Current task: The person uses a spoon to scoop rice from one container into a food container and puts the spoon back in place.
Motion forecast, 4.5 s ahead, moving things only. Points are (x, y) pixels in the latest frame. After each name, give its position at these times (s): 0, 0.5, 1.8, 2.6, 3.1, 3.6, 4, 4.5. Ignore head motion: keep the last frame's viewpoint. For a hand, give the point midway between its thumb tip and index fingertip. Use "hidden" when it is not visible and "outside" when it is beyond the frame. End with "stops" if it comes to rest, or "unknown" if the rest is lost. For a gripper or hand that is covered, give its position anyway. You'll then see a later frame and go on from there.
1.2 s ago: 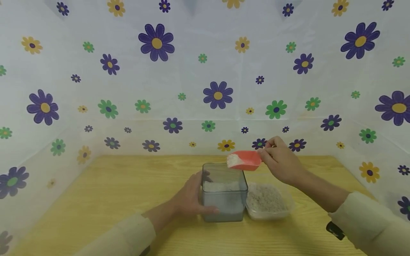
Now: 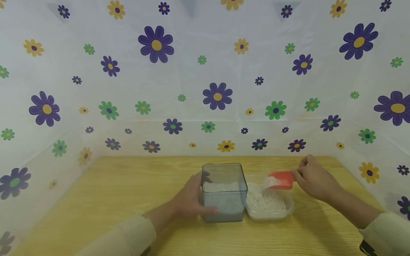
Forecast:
red plastic scoop: (281, 181) (282, 184) (226, 180) (225, 190) (222, 190) (220, 189) (220, 188) (219, 185)
right hand: (283, 174) (282, 174) (222, 167) (222, 176) (221, 177) (219, 177) (220, 176) (220, 173)

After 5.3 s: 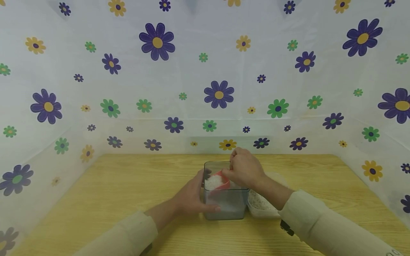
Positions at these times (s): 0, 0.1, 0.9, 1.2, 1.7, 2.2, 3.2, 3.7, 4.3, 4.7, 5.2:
red plastic scoop: (220, 182) (220, 182) (222, 177) (225, 173) (239, 165) (277, 172) (294, 186) (291, 185) (276, 166) (233, 171) (220, 185)
right hand: (223, 171) (223, 171) (228, 168) (232, 165) (245, 159) (280, 166) (294, 175) (292, 173) (280, 161) (238, 160) (217, 172)

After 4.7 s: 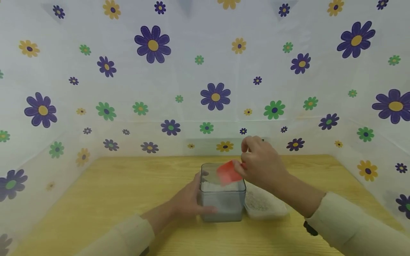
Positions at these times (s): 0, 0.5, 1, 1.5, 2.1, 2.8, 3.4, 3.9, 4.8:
red plastic scoop: (229, 173) (218, 187) (219, 188) (217, 189) (217, 188) (217, 188) (217, 185) (219, 181) (243, 164)
right hand: (235, 162) (214, 174) (215, 177) (216, 177) (217, 175) (219, 175) (220, 174) (223, 172) (248, 159)

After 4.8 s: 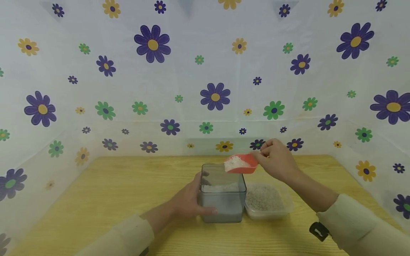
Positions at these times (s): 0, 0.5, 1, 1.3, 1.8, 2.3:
red plastic scoop: (243, 164) (270, 171) (277, 189) (278, 184) (269, 171) hidden
right hand: (248, 159) (274, 167) (276, 180) (275, 172) (265, 158) unknown

